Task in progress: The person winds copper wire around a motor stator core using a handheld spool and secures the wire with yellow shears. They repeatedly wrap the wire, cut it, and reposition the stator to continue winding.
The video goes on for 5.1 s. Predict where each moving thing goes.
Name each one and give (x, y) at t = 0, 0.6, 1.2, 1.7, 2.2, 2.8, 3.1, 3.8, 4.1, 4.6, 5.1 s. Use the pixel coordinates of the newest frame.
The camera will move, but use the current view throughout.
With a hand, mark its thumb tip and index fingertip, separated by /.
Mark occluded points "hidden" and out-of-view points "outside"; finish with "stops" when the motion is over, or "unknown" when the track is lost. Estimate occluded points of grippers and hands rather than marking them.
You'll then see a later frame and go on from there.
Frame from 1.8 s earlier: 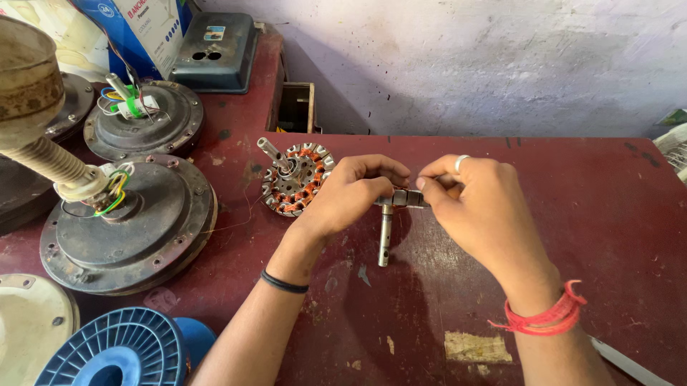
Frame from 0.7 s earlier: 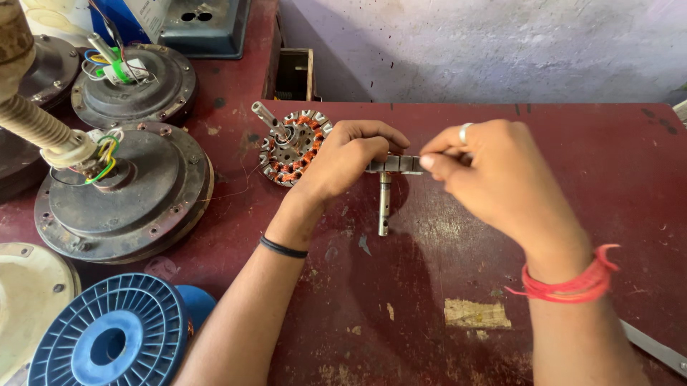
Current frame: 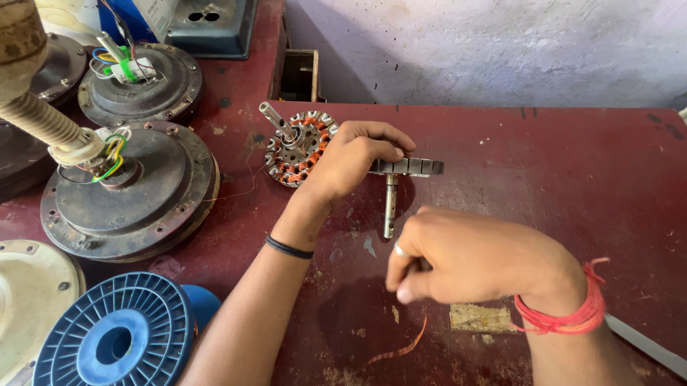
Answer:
grey slotted stator core with shaft: (395, 166) (395, 166) (399, 168) (400, 168) (397, 171) (397, 131) (407, 101) (405, 126) (405, 127) (401, 137) (404, 139)
thin copper wire: (403, 345) (419, 252) (389, 248) (399, 240) (410, 230) (403, 216) (411, 218) (434, 223) (431, 118) (437, 165) (403, 230)
left hand: (394, 153)/(411, 150) (397, 152)/(414, 150) (401, 156)/(414, 152) (401, 143)/(410, 144) (399, 145)/(394, 153) (395, 120)/(393, 119) (412, 97)/(404, 92) (401, 121)/(398, 112) (388, 134)/(392, 107) (382, 149)/(378, 123) (377, 162)/(372, 114)
right hand: (403, 298)/(390, 293) (413, 210)/(415, 214) (380, 235)/(418, 243) (384, 201)/(422, 212) (403, 173)/(409, 178) (406, 130)/(409, 129) (421, 111)/(430, 100) (434, 121)/(443, 118) (428, 123)/(434, 123) (456, 177)/(452, 183) (411, 249)/(405, 237)

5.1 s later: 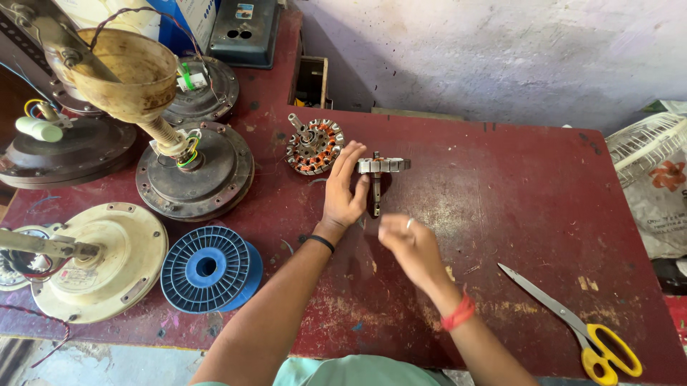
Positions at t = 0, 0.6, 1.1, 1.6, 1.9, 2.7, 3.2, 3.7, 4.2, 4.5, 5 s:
thin copper wire: (378, 220) (367, 240) (357, 246) (371, 239) (357, 231) (367, 246) (377, 235) (366, 255) (379, 240) (369, 243) (361, 244)
left hand: (364, 177)/(362, 147) (369, 175)/(358, 148) (349, 180)/(359, 148) (353, 178)/(359, 149) (344, 188)/(353, 146) (349, 186)/(361, 187) (379, 271)/(383, 268) (359, 189)/(368, 189) (378, 272)/(385, 273) (365, 260)/(368, 252) (352, 182)/(360, 186)
right hand: (382, 232)/(380, 224) (370, 278)/(368, 275) (365, 188)/(362, 185) (374, 292)/(375, 286) (366, 214)/(371, 203) (374, 291)/(374, 287) (368, 199)/(367, 193) (377, 296)/(374, 295) (374, 198)/(373, 191) (371, 228)/(367, 229) (369, 272)/(368, 271)

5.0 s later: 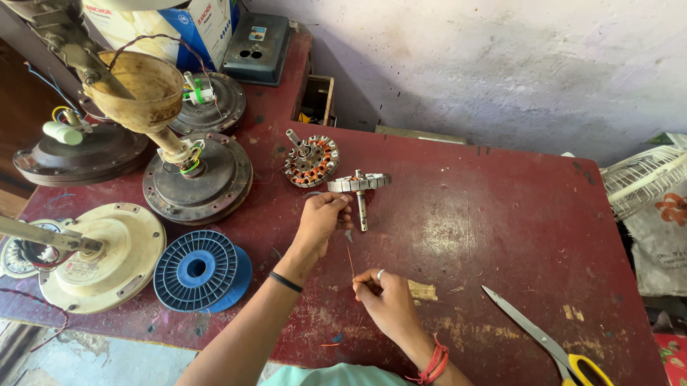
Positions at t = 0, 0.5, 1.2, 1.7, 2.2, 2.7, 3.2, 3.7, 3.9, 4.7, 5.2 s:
thin copper wire: (350, 257) (339, 258) (361, 249) (351, 239) (333, 247) (346, 249) (344, 249) (351, 221) (352, 225) (349, 251) (356, 249)
left hand: (345, 197)/(353, 201) (352, 171)/(359, 173) (356, 256)/(362, 257) (342, 222)/(349, 217) (342, 205)/(348, 205) (354, 202)/(352, 197) (349, 208)/(349, 202) (350, 227)/(352, 222) (355, 233)/(355, 227) (344, 186)/(349, 174) (345, 187)/(348, 173)
right hand: (355, 285)/(355, 285) (349, 281)/(349, 287) (374, 221)/(367, 226) (356, 237)/(353, 239) (371, 225)/(371, 206) (367, 188)/(364, 172) (373, 194)/(369, 171) (356, 205)/(355, 199) (352, 201)/(349, 197) (359, 276)/(356, 270) (356, 214)/(353, 218)

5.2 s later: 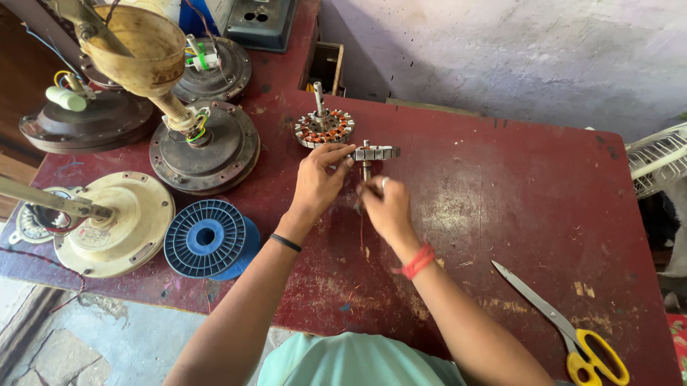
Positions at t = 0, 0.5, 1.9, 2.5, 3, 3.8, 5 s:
thin copper wire: (361, 225) (343, 245) (357, 232) (358, 227) (356, 227) (344, 224) (347, 195)
left hand: (350, 160)/(353, 146) (354, 161)/(358, 145) (358, 182)/(359, 145) (350, 180)/(364, 143) (358, 173)/(355, 144) (353, 190)/(357, 145) (338, 179)/(358, 147)
right hand: (361, 189)/(358, 194) (362, 217)/(366, 223) (365, 263)/(362, 258) (371, 167)/(366, 170) (361, 260)/(354, 260) (369, 166)/(364, 167) (356, 170)/(352, 169)

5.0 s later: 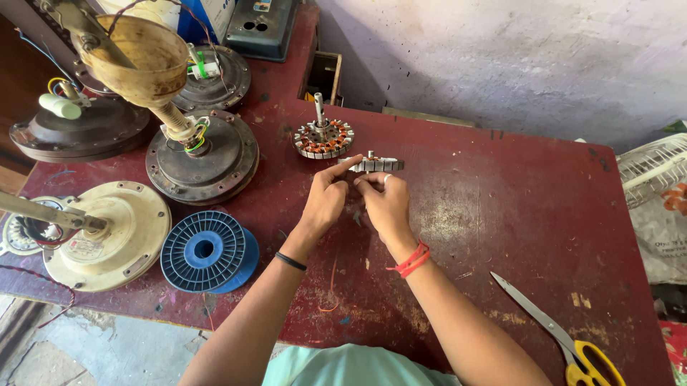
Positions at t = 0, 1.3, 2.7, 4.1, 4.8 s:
thin copper wire: (349, 204) (353, 233) (363, 220) (388, 251) (348, 231)
left hand: (340, 188)/(360, 156) (360, 192)/(355, 158) (355, 198)/(357, 154) (353, 191)/(357, 158) (352, 193)/(352, 161)
right hand: (358, 179)/(354, 178) (376, 191)/(371, 186) (371, 216)/(364, 221) (392, 192)/(387, 199) (372, 182)/(365, 185)

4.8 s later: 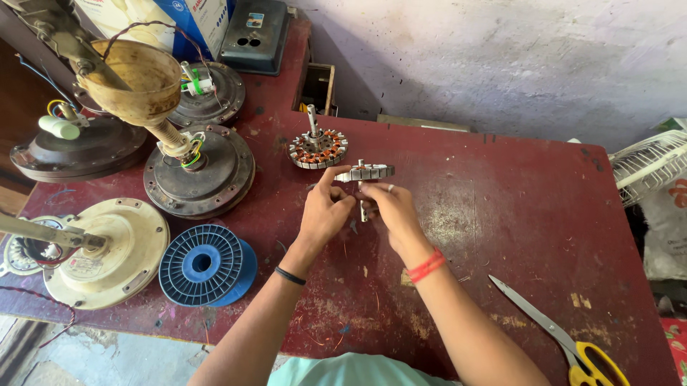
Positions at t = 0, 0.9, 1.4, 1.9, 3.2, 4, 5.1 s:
grey slotted stator core with shaft: (363, 174) (360, 172) (362, 172) (360, 172) (362, 172) (361, 173) (349, 172)
thin copper wire: (346, 238) (358, 248) (352, 243) (359, 256) (351, 258) (352, 229) (356, 203)
yellow-handled shears: (562, 338) (562, 338) (562, 338) (562, 338) (367, 251) (342, 219) (341, 214)
left hand: (348, 200)/(347, 169) (352, 198)/(348, 168) (348, 207)/(348, 165) (359, 204)/(346, 162) (351, 212)/(347, 161) (350, 217)/(333, 170) (351, 222)/(352, 213)
right hand: (367, 188)/(360, 192) (367, 289)/(363, 284) (359, 188)/(353, 186) (366, 302)/(364, 294) (355, 221)/(362, 217) (348, 227)/(354, 231) (346, 176)/(343, 178)

